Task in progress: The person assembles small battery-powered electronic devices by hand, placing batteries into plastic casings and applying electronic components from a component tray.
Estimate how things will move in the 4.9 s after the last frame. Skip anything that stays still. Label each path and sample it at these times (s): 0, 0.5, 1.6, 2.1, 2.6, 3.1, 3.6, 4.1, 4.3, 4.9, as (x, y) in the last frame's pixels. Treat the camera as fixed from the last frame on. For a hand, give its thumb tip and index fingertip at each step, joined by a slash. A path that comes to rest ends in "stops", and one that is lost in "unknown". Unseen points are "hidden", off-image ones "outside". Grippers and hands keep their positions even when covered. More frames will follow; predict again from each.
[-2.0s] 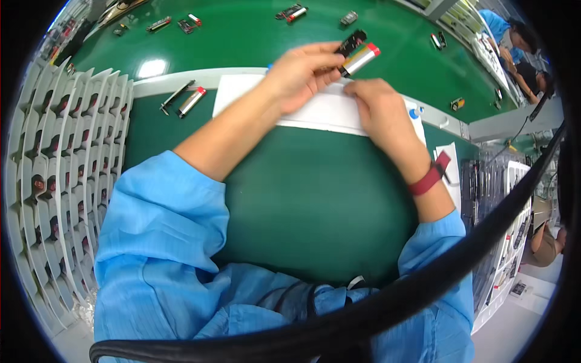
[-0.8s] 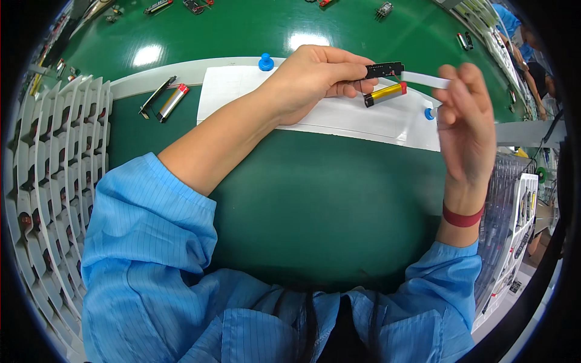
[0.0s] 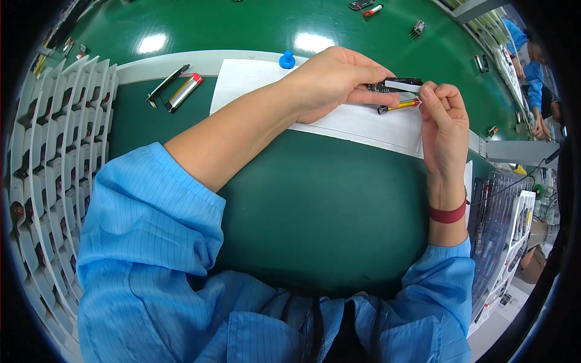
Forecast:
black circuit board with wired battery: (399, 93) (398, 93) (397, 95) (396, 94) (409, 142) (396, 125) (399, 116) (409, 85) (405, 91) (395, 95)
white adhesive tape strip: (402, 86) (399, 86) (402, 89) (410, 113) (419, 143) (403, 126) (406, 113) (473, 92) stops
left hand: (388, 69)/(394, 83) (389, 70)/(392, 82) (387, 81)/(390, 81) (398, 84)/(392, 98) (416, 122)/(410, 137) (406, 123)/(402, 132) (411, 111)/(409, 123) (397, 74)/(412, 80) (395, 82)/(406, 91) (389, 95)/(396, 93)
right hand: (430, 91)/(437, 92) (425, 89)/(433, 91) (418, 86)/(423, 82) (406, 104)/(418, 93) (437, 130)/(440, 113) (414, 108)/(422, 91) (417, 102)/(430, 93) (442, 82)/(449, 58) (423, 93)/(412, 69) (415, 90)/(411, 73)

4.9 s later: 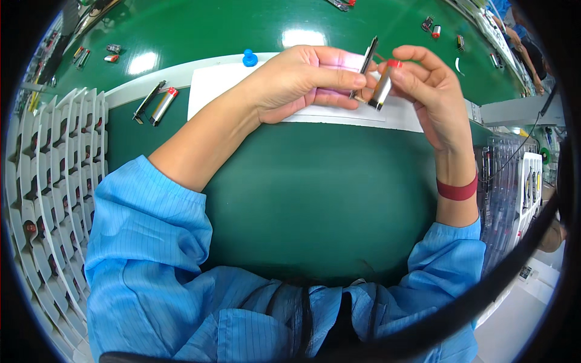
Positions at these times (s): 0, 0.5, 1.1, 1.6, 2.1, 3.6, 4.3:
black circuit board with wired battery: (376, 79) (371, 79) (369, 75) (366, 61) (361, 50) (426, 42) (450, 31)
black circuit board with wired battery: (340, 4) (340, 4) (340, 4) (340, 4) (340, 4) (342, 25) outside
left hand: (365, 80)/(377, 77) (366, 91)/(370, 83) (367, 94)/(372, 82) (366, 89)/(360, 95) (360, 73)/(348, 65) (321, 12)/(338, 11) outside
right hand: (397, 70)/(391, 52) (380, 70)/(388, 57) (371, 67)/(389, 58) (377, 51)/(379, 44) (374, 43)/(378, 37) (422, 46)/(426, 39) (355, 63)/(338, 54)

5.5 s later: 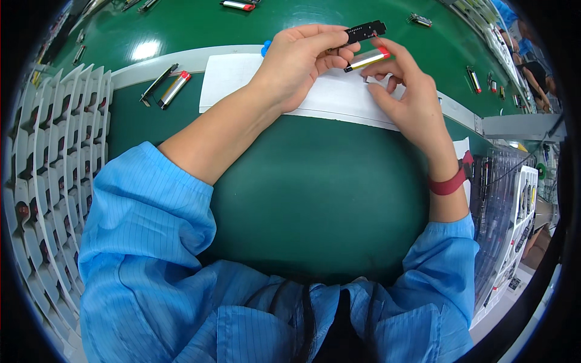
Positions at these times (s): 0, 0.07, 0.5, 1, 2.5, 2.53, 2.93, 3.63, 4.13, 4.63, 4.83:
black circuit board with wired battery: (366, 45) (367, 42) (369, 64) (372, 67) (382, 80) (382, 77) (385, 86) (376, 55) (383, 59) (385, 56) (388, 64)
white adhesive tape strip: hidden hidden (402, 59) (378, 58) (381, 79) (382, 76) (386, 84) (398, 54) (392, 61) (482, 88) (482, 88)
left hand: (343, 34)/(351, 36) (342, 32)/(350, 34) (355, 40)/(362, 52) (359, 43)/(365, 55) (390, 72)/(394, 76) (390, 72)/(393, 77) (392, 73)/(396, 83) (380, 53)/(393, 60) (378, 56)/(390, 60) (370, 49)/(390, 53) (379, 63)/(387, 61)
right hand: (378, 85)/(377, 50) (380, 83)/(378, 48) (431, 58)/(433, 48) (401, 57)/(408, 51) (402, 58)/(413, 50) (400, 60)/(412, 49) (402, 67)/(410, 50) (423, 58)/(433, 50) (403, 65)/(414, 44) (408, 62)/(390, 36) (396, 60)/(397, 43)

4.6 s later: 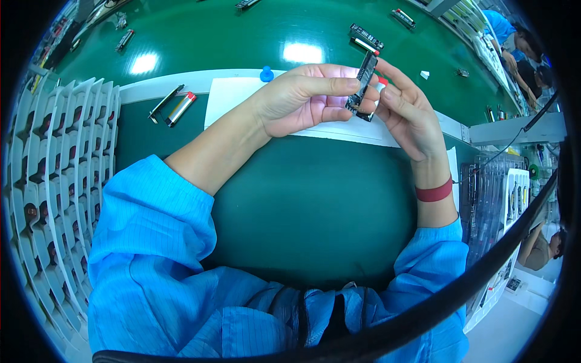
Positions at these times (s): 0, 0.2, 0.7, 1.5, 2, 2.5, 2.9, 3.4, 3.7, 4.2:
black circuit board with wired battery: (366, 85) (368, 92) (371, 97) (366, 99) (385, 107) (437, 82) (448, 96) stops
black circuit board with wired battery: (366, 39) (366, 39) (366, 39) (366, 39) (366, 39) (415, 63) (345, 55) (349, 39) (359, 76) (367, 98)
left hand: (353, 80)/(372, 80) (361, 91)/(370, 87) (360, 95)/(368, 91) (371, 118)/(371, 98) (371, 124)/(374, 113) (402, 50)/(405, 50) (347, 54)/(342, 46) (332, 40)/(339, 39) (354, 87)/(362, 85) (358, 90)/(362, 87)
right hand: (388, 87)/(372, 63) (378, 86)/(380, 69) (389, 89)/(386, 74) (375, 88)/(388, 82) (397, 94)/(400, 77) (439, 74)/(444, 70) (373, 113)/(359, 99) (366, 110)/(359, 101) (379, 116)/(384, 113) (409, 82)/(407, 72)

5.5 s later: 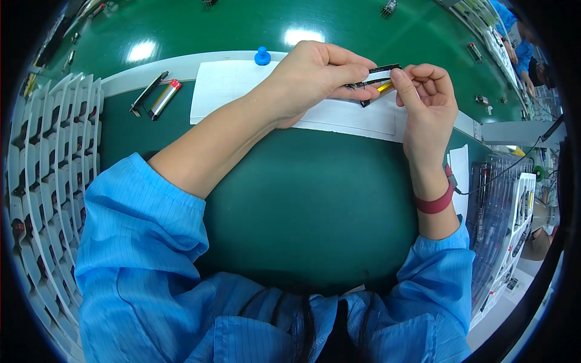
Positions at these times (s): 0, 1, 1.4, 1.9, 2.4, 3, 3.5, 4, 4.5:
black circuit board with wired battery: (379, 83) (394, 98) (385, 104) (385, 95) (413, 95) (396, 79) (407, 87) stops
white adhesive tape strip: (379, 75) (390, 83) (386, 84) (391, 80) (437, 47) hidden hidden hidden hidden
left hand: (366, 68)/(370, 71) (394, 91)/(397, 98) (389, 89)/(392, 100) (388, 86)/(395, 95) (380, 86)/(395, 88) (376, 73)/(389, 65) (383, 97)/(386, 74) (385, 97)/(389, 71) (385, 102)/(388, 77)
right hand: (398, 74)/(411, 72) (404, 77)/(413, 60) (400, 85)/(406, 75) (403, 81)/(416, 68) (443, 69)/(449, 56) (410, 81)/(404, 50) (404, 77)/(410, 58) (403, 74)/(415, 65) (404, 77)/(416, 68)

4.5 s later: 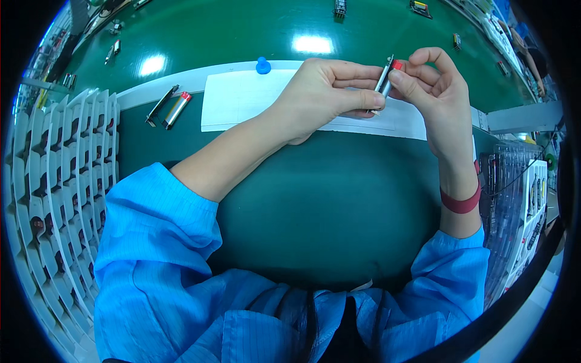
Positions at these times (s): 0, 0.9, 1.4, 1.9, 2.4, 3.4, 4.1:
black circuit board with wired battery: (386, 83) (432, 52) (458, 68) stops
black circuit board with wired battery: hidden outside outside outside (378, 86) (337, 42) (344, 68)
left hand: (380, 100)/(383, 75) (370, 63)/(369, 48) outside outside (361, 74)/(367, 74) (335, 38)/(344, 41) (341, 54)/(351, 61)
right hand: (396, 74)/(408, 64) (442, 51)/(447, 47) (366, 92)/(366, 86) (371, 86)/(372, 81) (381, 85)/(380, 69) (373, 102)/(363, 89) (392, 59)/(397, 52)

